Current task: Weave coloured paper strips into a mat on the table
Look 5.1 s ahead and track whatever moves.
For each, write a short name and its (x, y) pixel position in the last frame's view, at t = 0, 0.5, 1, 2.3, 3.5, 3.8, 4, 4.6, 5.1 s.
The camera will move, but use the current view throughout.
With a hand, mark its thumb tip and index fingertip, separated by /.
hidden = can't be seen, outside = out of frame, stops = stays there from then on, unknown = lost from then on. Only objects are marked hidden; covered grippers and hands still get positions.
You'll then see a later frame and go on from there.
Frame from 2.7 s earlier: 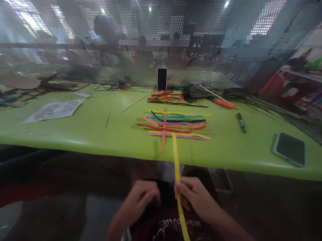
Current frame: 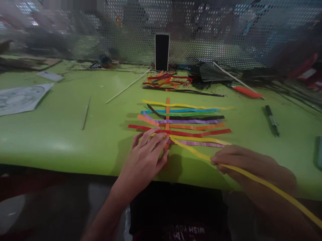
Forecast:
long yellow paper strip: (235, 169) (239, 171) (242, 172) (203, 187) (196, 183) (186, 168) (188, 176) (178, 171) (178, 173)
left hand: (167, 148)/(173, 139) (165, 149)/(167, 140) (163, 150)/(166, 142) (171, 144)/(173, 136) (171, 144)/(172, 137) (173, 143)/(173, 136) (173, 144)/(173, 135) (171, 144)/(173, 137) (170, 140)/(173, 136)
right hand: (219, 165)/(212, 162) (219, 165)/(212, 164) (219, 166)/(214, 168) (204, 182)/(193, 181) (197, 177)/(187, 172) (198, 169)/(182, 170) (194, 164)/(181, 169) (172, 158)/(174, 137) (171, 161)/(172, 137)

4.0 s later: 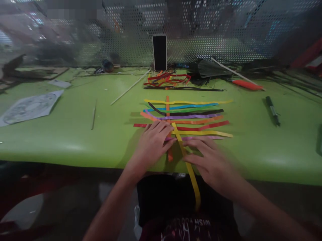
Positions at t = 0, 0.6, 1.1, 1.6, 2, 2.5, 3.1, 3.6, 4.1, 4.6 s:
long yellow paper strip: (189, 166) (180, 163) (180, 165) (181, 167) (182, 168) (180, 166) stops
left hand: (175, 138)/(175, 130) (173, 138)/(174, 132) (172, 135)/(174, 131) (171, 135)/(175, 129) (168, 135)/(175, 125) (171, 135)/(176, 125) (172, 135)/(176, 126) (168, 136)/(176, 125) (170, 133)/(174, 125) (169, 131)/(174, 121)
right hand: (194, 155)/(182, 160) (174, 152)/(175, 132) (174, 154)/(174, 132) (174, 156)/(172, 135) (174, 158)/(173, 135) (173, 154)/(175, 133) (172, 154)/(177, 132) (174, 149)/(172, 132) stops

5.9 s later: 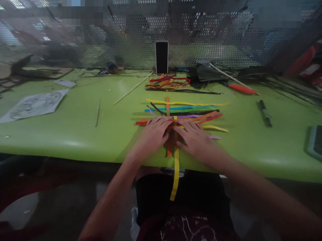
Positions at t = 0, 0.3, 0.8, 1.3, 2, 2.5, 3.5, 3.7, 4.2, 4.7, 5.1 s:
long yellow paper strip: (177, 157) (178, 157) (178, 155) (179, 153) (177, 151) (177, 151) (176, 145) (175, 144) (172, 142) stops
left hand: (169, 129)/(174, 121) (169, 129)/(174, 122) (170, 130)/(174, 124) (171, 129)/(175, 123) (172, 120)/(176, 115) (172, 120)/(176, 117) (170, 120)/(175, 116) (169, 115)/(174, 114) (171, 112)/(174, 109) (171, 113)/(175, 107) (169, 112)/(174, 106)
right hand: (176, 140)/(173, 129) (177, 138)/(173, 126) (176, 136)/(173, 121) (178, 133)/(176, 120) (178, 132)/(175, 122) (178, 132)/(175, 122) (176, 127)/(173, 117) stops

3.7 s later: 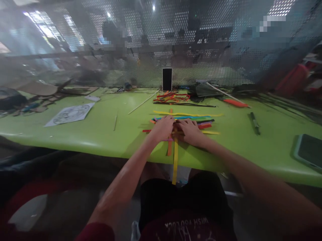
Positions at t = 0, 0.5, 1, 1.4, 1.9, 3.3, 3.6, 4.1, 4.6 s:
left hand: (171, 123)/(175, 123) (173, 121)/(176, 119) (173, 122)/(176, 117) (172, 122)/(176, 116) (172, 121)/(176, 117) (172, 121)/(175, 116) (173, 122)/(177, 116) (173, 121)/(176, 113) (174, 121)/(178, 117)

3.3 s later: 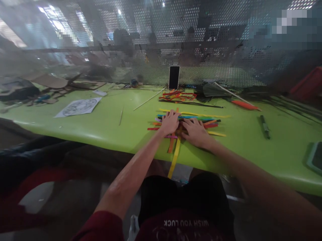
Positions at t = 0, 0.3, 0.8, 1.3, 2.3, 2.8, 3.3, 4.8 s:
long yellow paper strip: (178, 145) (178, 145) (178, 144) (178, 144) (178, 142) (179, 142) (179, 137) (178, 132)

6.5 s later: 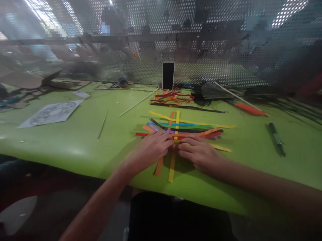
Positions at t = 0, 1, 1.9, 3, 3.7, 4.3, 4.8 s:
long yellow paper strip: (176, 143) (173, 143) (173, 143) (168, 144) stops
left hand: (168, 145)/(173, 145) (178, 154)/(180, 139) (178, 142)/(177, 135) (179, 144)/(176, 126) (184, 157)/(187, 136) (194, 155)/(193, 132) (193, 157)/(192, 132)
right hand: (183, 152)/(174, 154) (180, 143)/(181, 128) (182, 142)/(176, 129) (180, 143)/(177, 131) (201, 165)/(194, 152) (208, 172)/(201, 154) (202, 167)/(197, 150)

